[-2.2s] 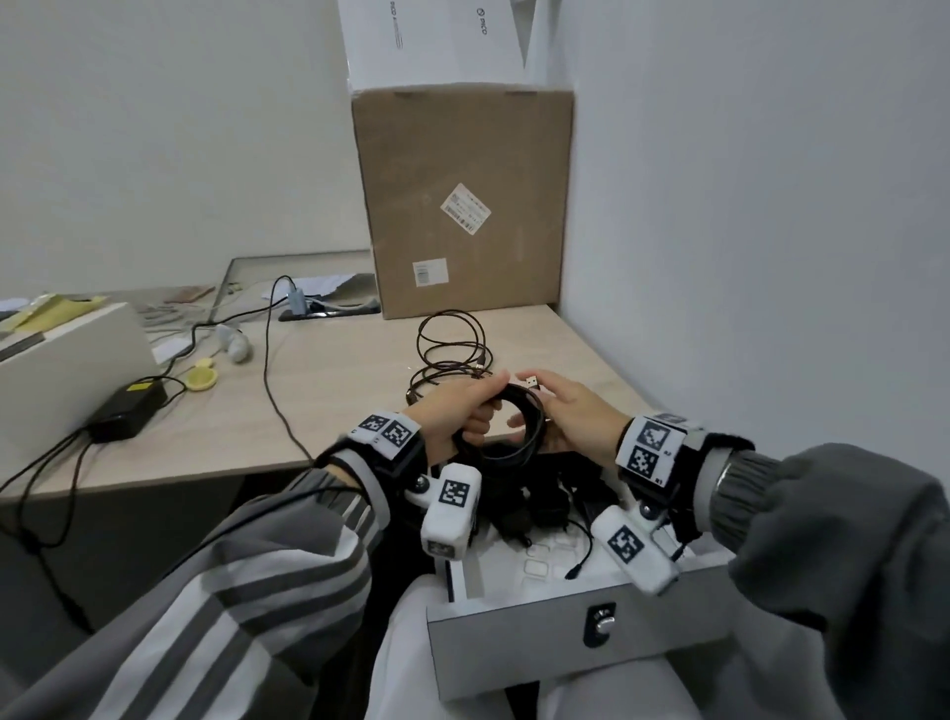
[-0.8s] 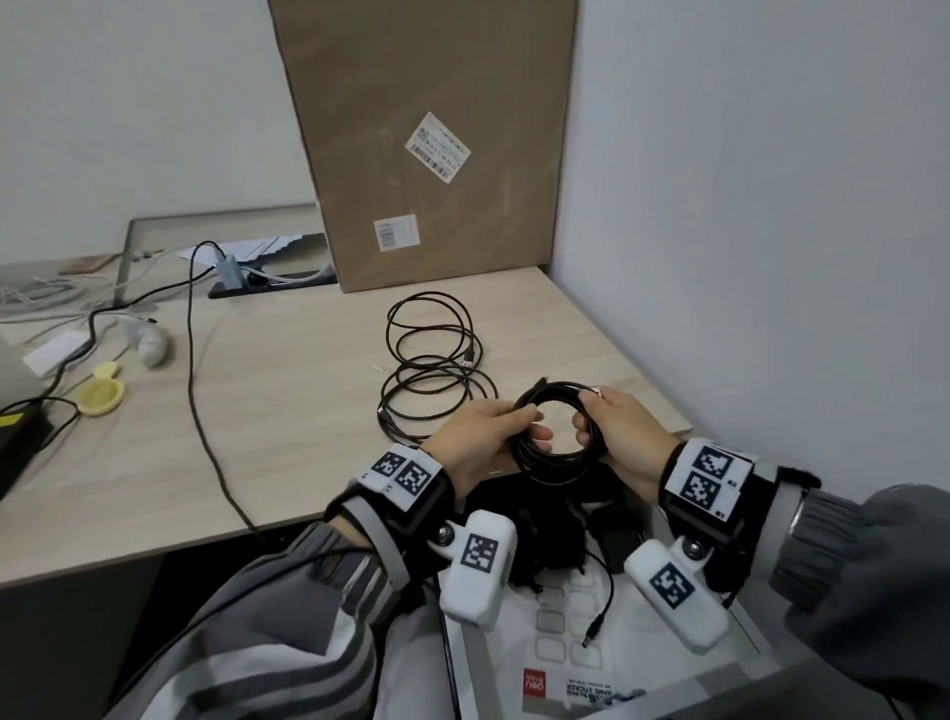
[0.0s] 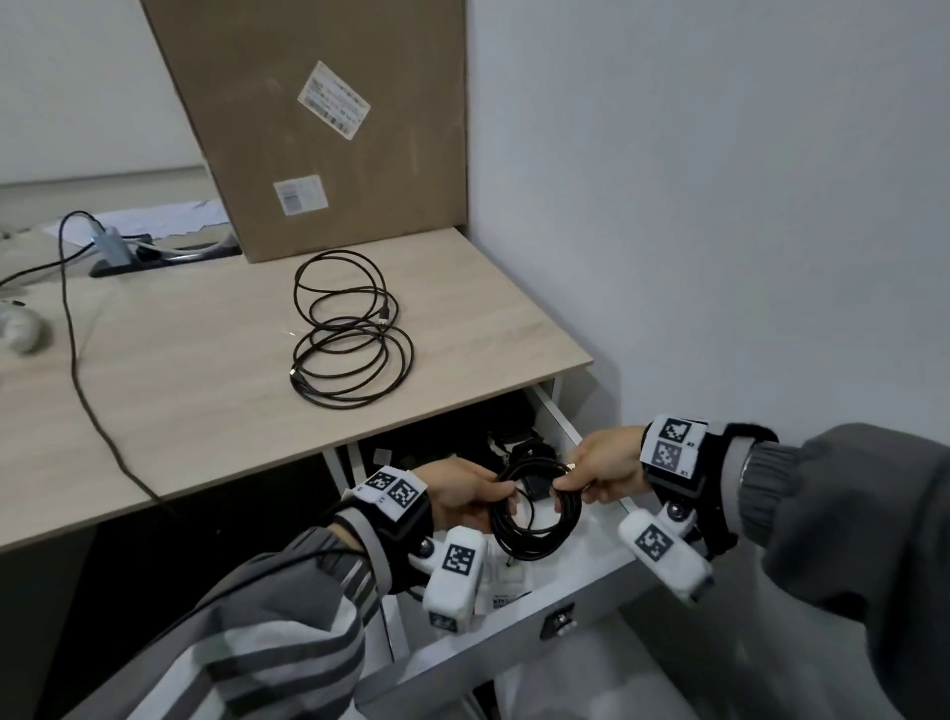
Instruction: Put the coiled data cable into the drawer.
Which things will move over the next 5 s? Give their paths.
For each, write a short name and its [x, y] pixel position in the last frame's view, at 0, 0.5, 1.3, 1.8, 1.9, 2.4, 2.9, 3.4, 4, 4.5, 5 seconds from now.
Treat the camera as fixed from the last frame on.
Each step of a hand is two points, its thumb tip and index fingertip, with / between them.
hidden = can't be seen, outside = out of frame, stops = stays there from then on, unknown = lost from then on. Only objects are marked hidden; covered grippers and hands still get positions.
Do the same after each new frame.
tightly coiled black data cable: [534, 508] [551, 539] [541, 522] [488, 362] [474, 349] [403, 316] [397, 370] [385, 372] [469, 329] [360, 330] [308, 373]
left hand: [511, 492]/[517, 499] [539, 517]/[520, 531] [539, 515]/[532, 513] [467, 355]/[472, 341] [448, 339]/[459, 327] [373, 275]/[392, 299] [380, 317]/[386, 342] [363, 321]/[372, 348] [386, 377]/[391, 376] [145, 357]/[145, 351] [15, 453]/outside
right hand: [559, 491]/[563, 495] [555, 459]/[564, 456] [570, 500]/[559, 481] [498, 368]/[491, 366] [486, 347]/[478, 351] [417, 319]/[426, 342] [436, 393]/[435, 385] [390, 350]/[394, 368] [486, 320]/[488, 325] [373, 312]/[378, 321] [321, 351]/[326, 356]

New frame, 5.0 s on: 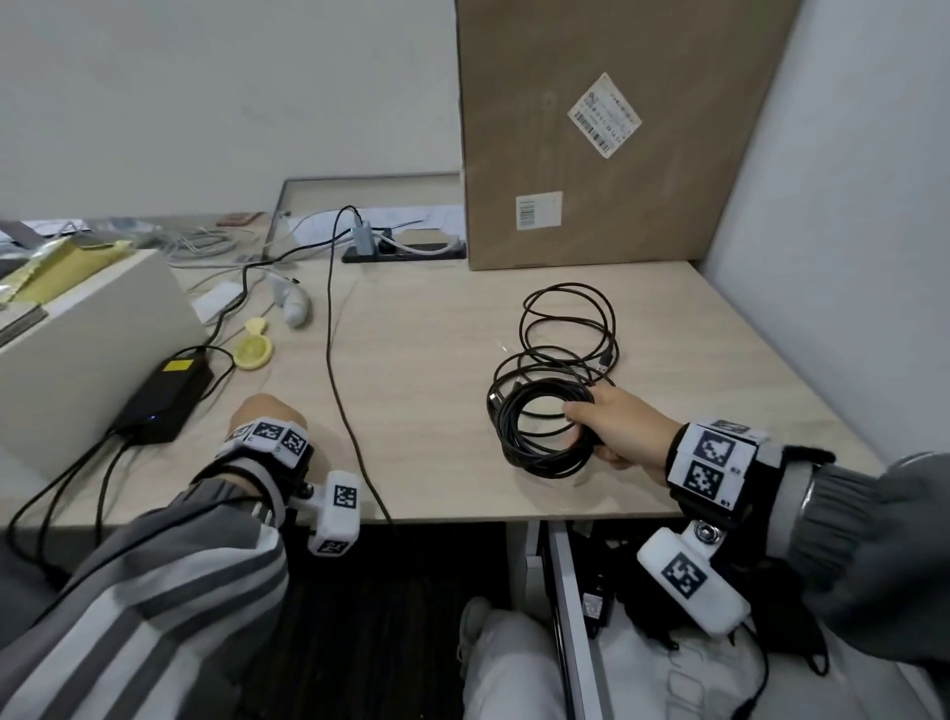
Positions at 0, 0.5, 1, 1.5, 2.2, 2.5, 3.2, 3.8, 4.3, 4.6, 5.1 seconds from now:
tightly coiled black data cable: [546, 428] [562, 445] [619, 437] [664, 424] [706, 398] [686, 399] [647, 395] [613, 396] [622, 392] [625, 389] [649, 388]
white zip tie: hidden hidden [522, 341] [590, 340] [644, 386] [663, 378] [647, 333] [635, 300] [676, 322] [688, 328] [710, 339]
left hand: [284, 424]/[269, 421] [326, 405]/[322, 417] [488, 356]/[502, 370] [553, 351]/[572, 352] [580, 373]/[591, 393] [615, 383]/[630, 404] [657, 343]/[641, 378] [619, 347]/[614, 368] [648, 368]/[622, 382] [657, 362]/[650, 382] [672, 367]/[676, 389]
right hand: [564, 407]/[569, 414] [582, 421]/[589, 434] [643, 419]/[646, 429] [691, 410]/[692, 415] [734, 380]/[736, 397] [708, 380]/[710, 393] [648, 387]/[650, 369] [670, 435]/[666, 421] [650, 372]/[656, 367] [662, 369]/[671, 354] [669, 355]/[686, 347]

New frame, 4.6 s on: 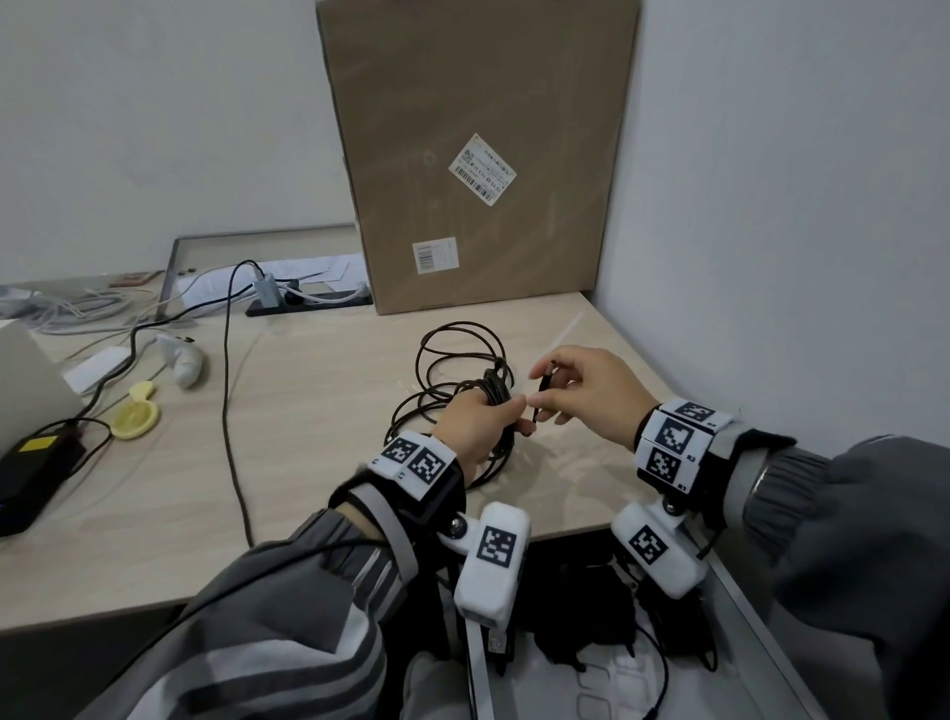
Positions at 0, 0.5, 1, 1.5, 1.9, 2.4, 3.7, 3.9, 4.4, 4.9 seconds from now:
tightly coiled black data cable: [499, 419] [518, 416] [525, 394] [529, 412] [514, 409] [526, 424] [527, 406] stops
white zip tie: [549, 356] [564, 365] [554, 372] [544, 378] [540, 390] [565, 398] [547, 408] [551, 399] [614, 386] [620, 409]
left hand: [525, 391]/[524, 410] [537, 394]/[540, 414] [548, 401]/[543, 403] [527, 399]/[528, 409] [510, 394]/[511, 411] [539, 405]/[536, 427] [533, 391]/[539, 399] [543, 397]/[542, 407] [541, 371]/[543, 385] [545, 384]/[542, 396]
right hand: [528, 397]/[532, 383] [532, 383]/[545, 374] [525, 376]/[545, 374] [563, 362]/[562, 318] [557, 384]/[561, 387] [591, 386]/[585, 401] [554, 406]/[552, 407] [562, 388]/[551, 402] [594, 381]/[593, 377] [604, 409]/[587, 398]

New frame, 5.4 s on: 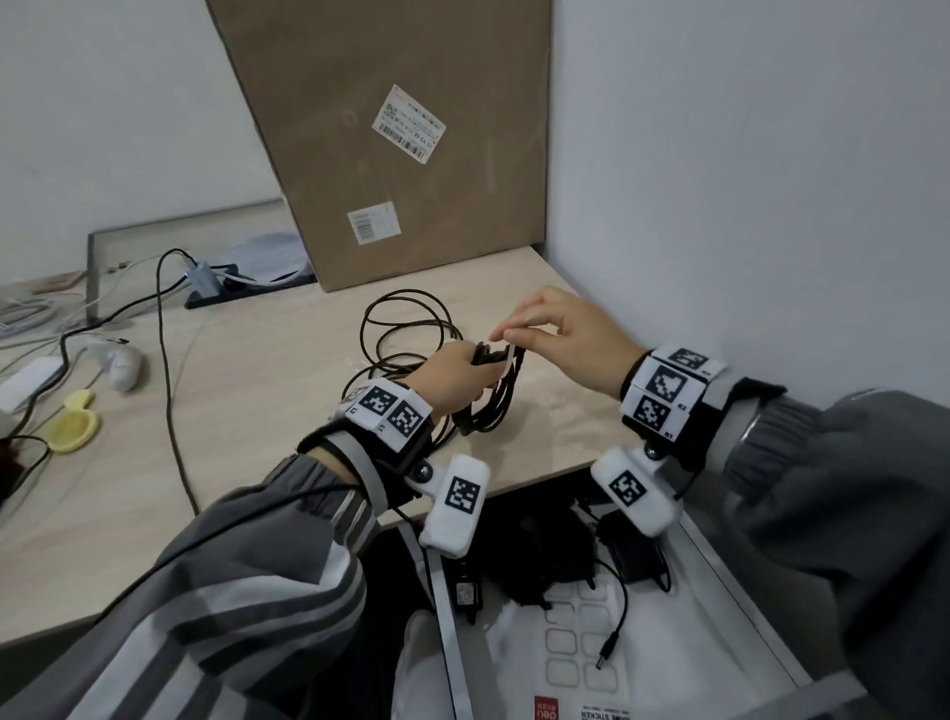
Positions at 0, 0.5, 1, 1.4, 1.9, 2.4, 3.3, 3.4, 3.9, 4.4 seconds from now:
tightly coiled black data cable: [491, 389] [511, 407] [512, 382] [504, 369] [520, 381] [539, 381] [532, 387] stops
white zip tie: [502, 341] [511, 357] [484, 313] [468, 300] [491, 310] [508, 305] [521, 332] [516, 332] [520, 345] [519, 347]
left hand: [503, 362]/[498, 381] [542, 376]/[527, 396] [512, 334]/[516, 372] [502, 314]/[509, 350] [521, 326]/[525, 360] [532, 305]/[554, 334] [510, 304]/[529, 308] [504, 302]/[521, 316] [519, 317]/[522, 341] [514, 320]/[520, 342]
right hand: [505, 331]/[488, 334] [497, 330]/[495, 347] [518, 302]/[508, 342] [498, 302]/[504, 324] [514, 307]/[514, 345] [519, 306]/[506, 320] [530, 305]/[512, 306] stops

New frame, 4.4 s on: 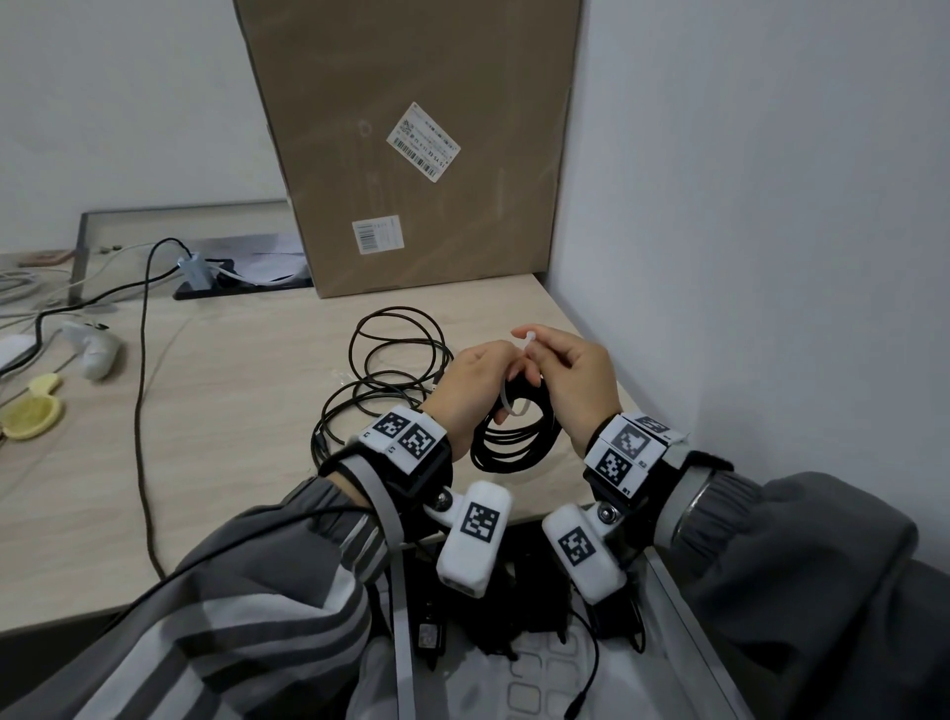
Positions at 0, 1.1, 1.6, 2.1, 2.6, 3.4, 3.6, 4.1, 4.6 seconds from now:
tightly coiled black data cable: [515, 426] [513, 424] [507, 441] [514, 450] [522, 437] [519, 440] [511, 443] [516, 465] [512, 473]
white zip tie: [512, 382] [507, 376] [512, 405] [519, 403] [518, 394] [544, 362] [547, 371] [549, 373] [523, 399]
left hand: [510, 352]/[514, 377] [516, 343]/[516, 372] [510, 359]/[518, 387] [530, 356]/[549, 382] [520, 343]/[539, 381] [537, 371]/[541, 382] [542, 383]/[544, 391] [538, 392]/[515, 408] [522, 394]/[511, 416]
right hand: [532, 339]/[509, 333] [525, 338]/[507, 332] [505, 350]/[513, 369] [521, 355]/[528, 354] [529, 354]/[522, 354] [577, 324]/[565, 325] [576, 335]/[567, 334] [598, 314]/[590, 307] [577, 311]/[569, 319]

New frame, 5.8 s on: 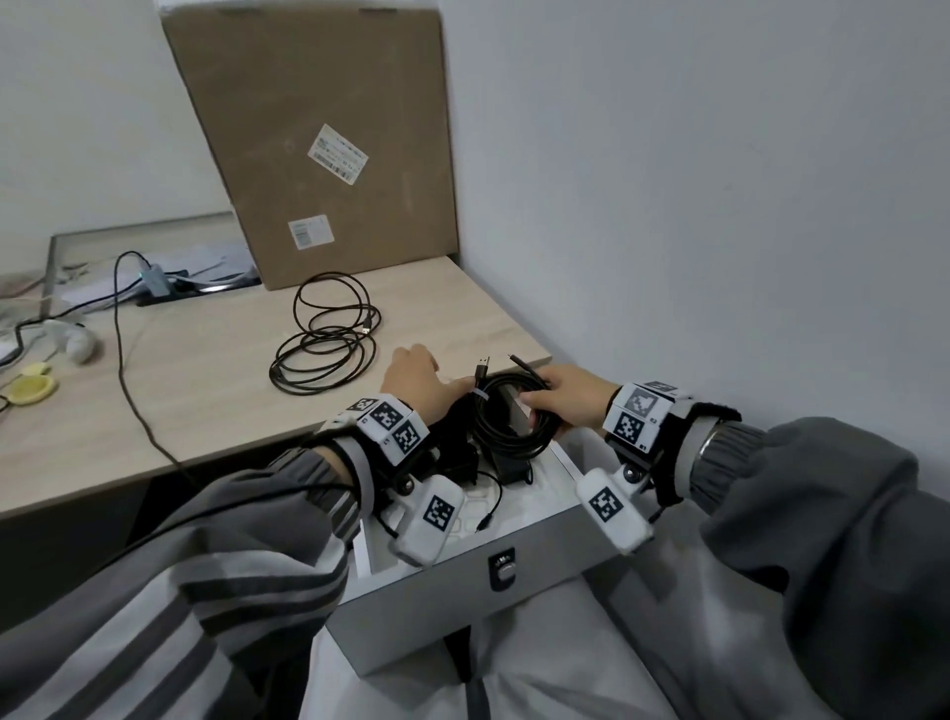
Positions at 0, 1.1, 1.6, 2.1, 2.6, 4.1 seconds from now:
tightly coiled black data cable: [514, 414] [498, 457] [515, 498] [516, 505] [516, 505] hidden
loosely looped thin black cable: [327, 334] [327, 334] [327, 334] [327, 334] [327, 334] [397, 253]
left hand: [470, 375]/[431, 379] [480, 434]/[477, 454] [505, 482]/[490, 498] [471, 438]/[471, 442] [301, 352]/[317, 350] [386, 266]/[389, 251]
right hand: [518, 394]/[521, 399] [502, 442]/[507, 447] [507, 424]/[509, 434] [479, 395]/[478, 400] [359, 366]/[356, 362] [429, 187]/[425, 205]

